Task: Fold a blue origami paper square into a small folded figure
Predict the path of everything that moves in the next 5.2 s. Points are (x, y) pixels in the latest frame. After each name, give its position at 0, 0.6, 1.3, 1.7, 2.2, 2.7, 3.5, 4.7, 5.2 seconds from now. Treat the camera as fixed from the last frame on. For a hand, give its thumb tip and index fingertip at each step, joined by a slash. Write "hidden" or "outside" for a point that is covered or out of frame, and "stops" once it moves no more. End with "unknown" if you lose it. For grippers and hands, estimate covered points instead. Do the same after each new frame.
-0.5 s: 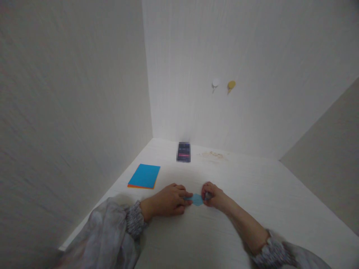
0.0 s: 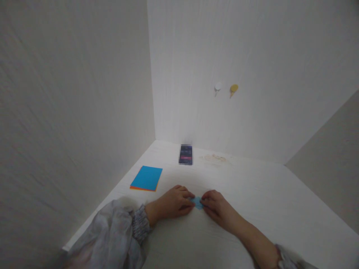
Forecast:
left hand: (192, 208)/(195, 208) (193, 205)/(198, 200) (193, 216)/(196, 209) (194, 211)/(195, 207) (194, 209)/(195, 207) (193, 207)/(195, 207) (190, 204)/(193, 207) (191, 205)/(193, 207) (189, 205)/(190, 208)
right hand: (205, 207)/(199, 206) (199, 214)/(193, 214) (198, 209)/(196, 209) (198, 207)/(196, 207) (198, 208)/(197, 209) (198, 206)/(198, 207) stops

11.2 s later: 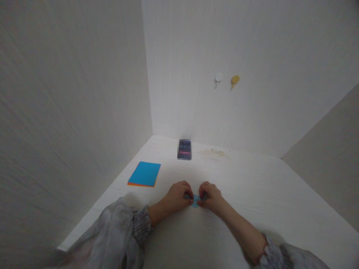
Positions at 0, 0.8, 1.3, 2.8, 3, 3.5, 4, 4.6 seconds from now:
small folded light blue origami paper: (196, 201) (196, 201) (195, 201) (194, 198) (194, 198) (194, 191) (194, 192) (193, 198)
left hand: (192, 202)/(193, 200) (190, 202)/(193, 199) (190, 202)/(193, 198) (192, 199)/(192, 194) (192, 199)/(193, 193) (195, 194)/(193, 193) (191, 193)/(197, 192) (186, 199)/(194, 199)
right hand: (199, 204)/(200, 198) (202, 200)/(200, 199) (195, 200)/(200, 195) (198, 199)/(197, 196) (198, 198)/(198, 197) (197, 193)/(200, 194) (200, 191)/(200, 192) (200, 198)/(197, 201)

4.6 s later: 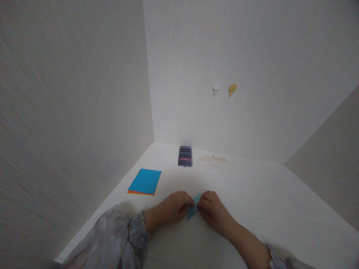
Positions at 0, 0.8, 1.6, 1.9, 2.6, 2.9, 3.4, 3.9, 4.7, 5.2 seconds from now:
left hand: (186, 208)/(195, 208) (193, 216)/(198, 216) (194, 213)/(198, 214) (193, 210)/(197, 212) (192, 211)/(196, 212) (192, 210)/(196, 212) (191, 209)/(193, 211) (193, 208)/(192, 210) (194, 208)/(193, 209) (192, 208)/(194, 204)
right hand: (200, 207)/(197, 210) (202, 217)/(198, 220) (200, 210)/(196, 214) (200, 208)/(197, 211) (202, 209)/(200, 212) (202, 208)/(201, 212) (202, 208)/(200, 210) stops

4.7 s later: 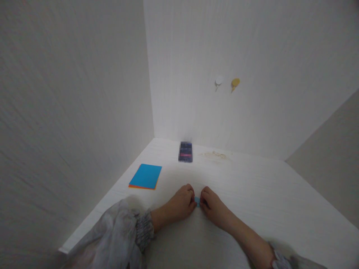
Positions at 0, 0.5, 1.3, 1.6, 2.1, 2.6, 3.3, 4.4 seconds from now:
left hand: (194, 203)/(194, 204) (193, 203)/(195, 199) (194, 204)/(198, 195) (191, 204)/(196, 194) (189, 204)/(193, 193) (194, 206)/(194, 194) (194, 206)/(196, 197) (195, 204)/(201, 204)
right hand: (203, 202)/(201, 205) (205, 204)/(201, 204) (202, 203)/(199, 201) (204, 204)/(200, 201) (208, 205)/(203, 202) (207, 206)/(202, 201) (201, 204)/(197, 200) (202, 212)/(197, 208)

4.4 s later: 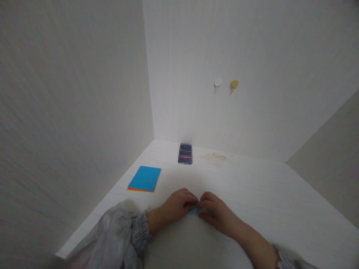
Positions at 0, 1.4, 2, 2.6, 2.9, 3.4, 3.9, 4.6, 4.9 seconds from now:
left hand: (195, 207)/(201, 206) (193, 208)/(195, 208) (193, 207)/(194, 207) (192, 204)/(193, 207) (191, 205)/(193, 207) (191, 205)/(192, 206) (190, 206)/(193, 200) stops
right hand: (202, 215)/(197, 211) (199, 212)/(197, 210) (198, 210)/(197, 212) (199, 207)/(198, 208) (200, 207)/(199, 207) (199, 207)/(199, 207) (200, 207)/(200, 208) (201, 206)/(200, 205) (204, 207)/(204, 205)

